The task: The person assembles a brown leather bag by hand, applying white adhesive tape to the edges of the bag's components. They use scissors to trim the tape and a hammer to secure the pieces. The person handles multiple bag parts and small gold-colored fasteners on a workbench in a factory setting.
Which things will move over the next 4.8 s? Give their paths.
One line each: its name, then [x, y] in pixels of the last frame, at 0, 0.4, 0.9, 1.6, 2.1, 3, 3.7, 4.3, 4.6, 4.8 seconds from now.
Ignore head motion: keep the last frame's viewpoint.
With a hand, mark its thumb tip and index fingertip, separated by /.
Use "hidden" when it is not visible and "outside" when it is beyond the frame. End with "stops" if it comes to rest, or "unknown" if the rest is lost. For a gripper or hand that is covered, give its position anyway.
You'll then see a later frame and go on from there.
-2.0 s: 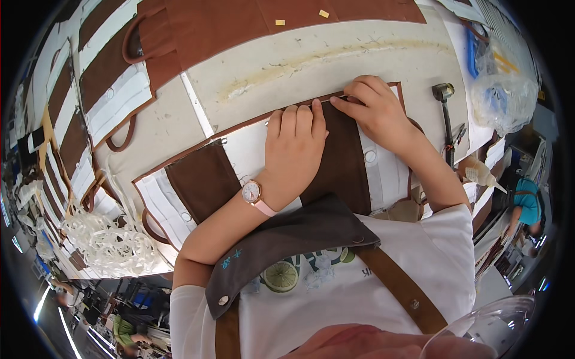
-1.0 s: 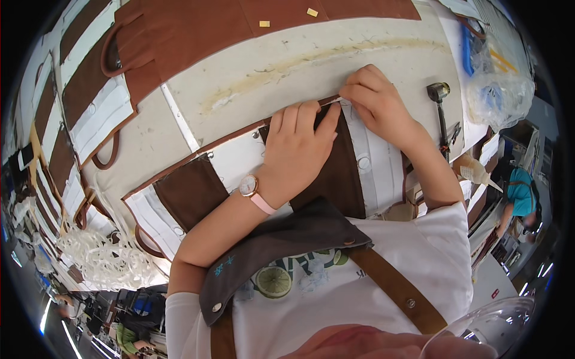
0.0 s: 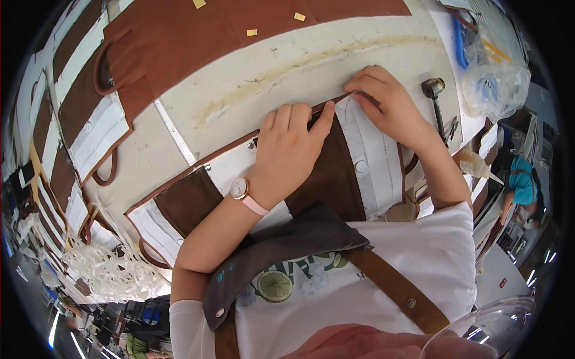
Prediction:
brown bag panel with handles and white lining: [252, 175] [252, 175] [252, 175] [252, 175] [252, 175] [259, 197] [261, 202] [262, 217] stops
black-handled hammer: [438, 115] [438, 115] [438, 115] [438, 115] [438, 115] [512, 121] [439, 133] [401, 115] [401, 117] [401, 103]
left hand: [318, 134]/[333, 108] [333, 137]/[346, 105] [326, 129]/[339, 106] [317, 124]/[346, 102] [321, 118]/[341, 103] [185, 175]/[183, 158] [204, 144]/[193, 126] [208, 144]/[199, 127] [213, 146]/[204, 127] [208, 147]/[197, 129]
right hand: [359, 99]/[350, 88] [355, 104]/[351, 98] [368, 111]/[359, 96] [371, 119]/[362, 101] [380, 121]/[372, 101] [515, 110]/[515, 99] [436, 92]/[416, 83] [382, 87]/[396, 90] [381, 96]/[394, 101] [379, 81]/[390, 88]

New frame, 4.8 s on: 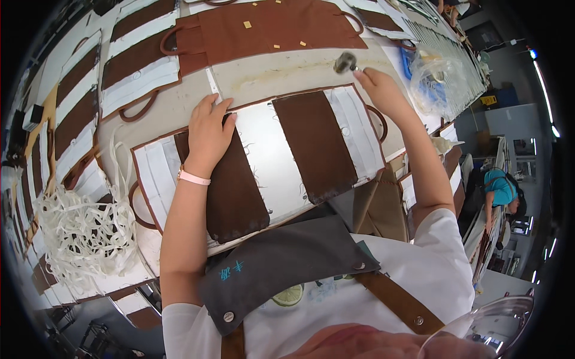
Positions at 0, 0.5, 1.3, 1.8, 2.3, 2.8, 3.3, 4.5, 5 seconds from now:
brown bag panel with handles and white lining: [270, 159] [270, 159] [270, 159] [270, 159] [270, 159] [270, 159] [283, 176] [291, 153] [285, 164]
black-handled hammer: [366, 83] [348, 59] [263, 101] [259, 101] [177, 134] [222, 119] hidden hidden [400, 122]
left hand: [232, 116]/[228, 100] [236, 118]/[232, 100] [208, 143]/[196, 113] [171, 172]/[161, 151] [167, 169]/[158, 154] [172, 175]/[159, 153] [169, 201]/[143, 168] [393, 144]/[418, 98] [173, 186]/[171, 161]
right hand: [351, 74]/[359, 86] [330, 55]/[338, 67] [253, 104]/[272, 104] [245, 104]/[268, 102] [170, 123]/[190, 120] [217, 121]/[234, 119] [354, 85]/[360, 82] [359, 99]/[350, 82] [390, 125]/[384, 108]

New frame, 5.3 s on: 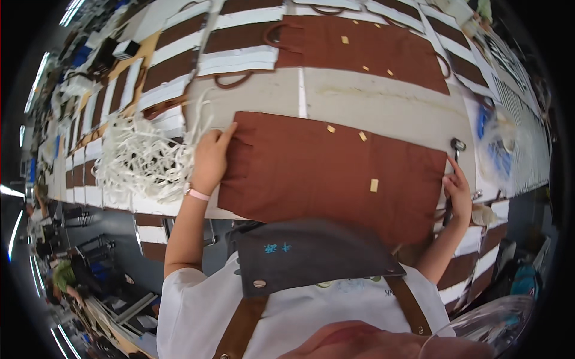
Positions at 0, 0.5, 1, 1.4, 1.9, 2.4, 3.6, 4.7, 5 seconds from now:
brown bag panel with handles and white lining: [343, 178] [340, 160] [340, 160] [339, 157] [333, 157] [340, 158] [338, 140] stops
left hand: [220, 147]/[233, 126] [222, 144]/[227, 127] [266, 133]/[257, 108] [232, 143]/[230, 124] [313, 137]/[310, 107] [231, 138]/[230, 119] [218, 121]/[214, 106] [220, 126]/[218, 114] [218, 127]/[215, 114]
right hand: [444, 180]/[449, 158] [441, 152]/[443, 145] [386, 138]/[395, 118] [420, 148]/[433, 137] [355, 134]/[369, 112] [429, 149]/[435, 139] [361, 172]/[362, 160] [353, 175]/[348, 172] [350, 175]/[348, 173]

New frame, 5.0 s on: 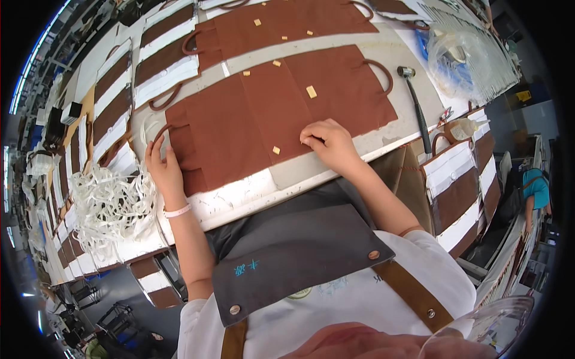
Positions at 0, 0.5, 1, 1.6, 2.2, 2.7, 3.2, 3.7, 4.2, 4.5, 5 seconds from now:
small yellow sticker: [303, 142] [317, 135] [298, 137] [303, 139] [299, 170] [311, 138] stops
small yellow sticker: [305, 140] [318, 134] [293, 135] [295, 136] [265, 120] [259, 110] [264, 111] [270, 110] [282, 112] [309, 138] [317, 139]
left hand: [167, 146]/[161, 135] [311, 138]/[315, 125] [302, 135]/[305, 133] [302, 135]/[301, 134] [285, 122]/[284, 120] [273, 111]/[273, 111] [278, 114]/[276, 113] [280, 115]/[278, 114] [285, 120]/[285, 119] [303, 141]/[297, 133] [303, 145]/[296, 133]
right hand: [307, 139]/[304, 138] [322, 129]/[318, 126] [311, 138]/[307, 123] [310, 135]/[312, 136] [313, 158]/[313, 161] [321, 136]/[323, 136] [320, 137]/[320, 136] [316, 133]/[318, 127] [331, 139]/[317, 128] [319, 129]/[311, 135] [314, 139]/[314, 145]

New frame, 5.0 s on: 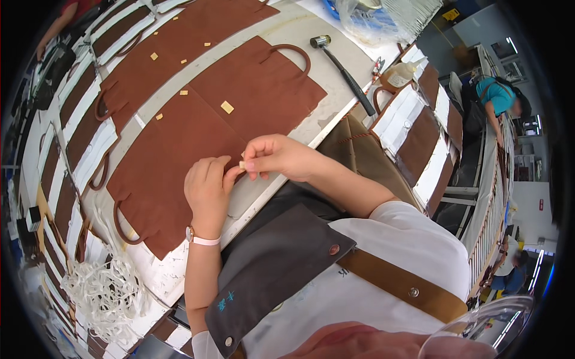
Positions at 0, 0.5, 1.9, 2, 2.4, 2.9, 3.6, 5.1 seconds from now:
brown bag panel with handles and white lining: [198, 139] [198, 139] [198, 139] [198, 139] [198, 139] [198, 139] [198, 139] [178, 118]
small yellow sticker: [243, 165] [330, 41] [203, 45] [204, 46] [204, 45] [204, 45] [204, 45] hidden
left hand: [238, 167]/[226, 159] [254, 177]/[249, 153] [256, 181]/[248, 158] [258, 183]/[250, 158] [265, 185]/[256, 158] [263, 185]/[255, 158] [246, 177]/[242, 155] [99, 261]/[89, 253]
right hand: [245, 159]/[248, 164] [329, 38]/[330, 42] [229, 49]/[214, 45] [226, 49]/[214, 46] [179, 32]/[186, 15] [161, 30]/[170, 18] [204, 99]/[198, 79] [342, 21]/[339, 7]

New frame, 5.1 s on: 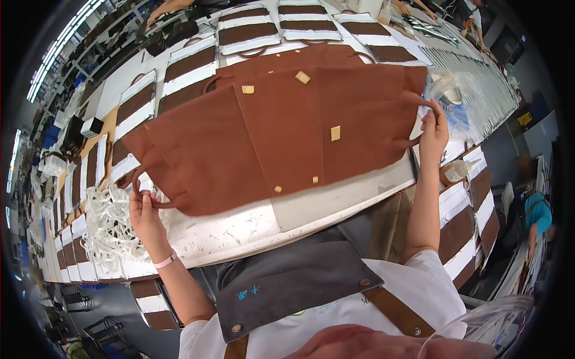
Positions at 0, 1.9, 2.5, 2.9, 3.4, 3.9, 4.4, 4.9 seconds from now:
brown bag panel with handles and white lining: [287, 133] [278, 167] stops
red and black thread snips: hidden [441, 161] [493, 196] [378, 172] [347, 174] [340, 176] [337, 176] [354, 175]
left hand: [146, 195]/[141, 182] [239, 227]/[233, 202] [240, 227]/[233, 204] [294, 196]/[309, 183] [315, 193]/[325, 180] stops
right hand: [427, 111]/[429, 98] [441, 166]/[440, 160] [499, 218]/[497, 203] [400, 158]/[383, 158] [357, 152]/[346, 158] [347, 154]/[338, 161] [344, 155]/[336, 164] [355, 149]/[352, 158]

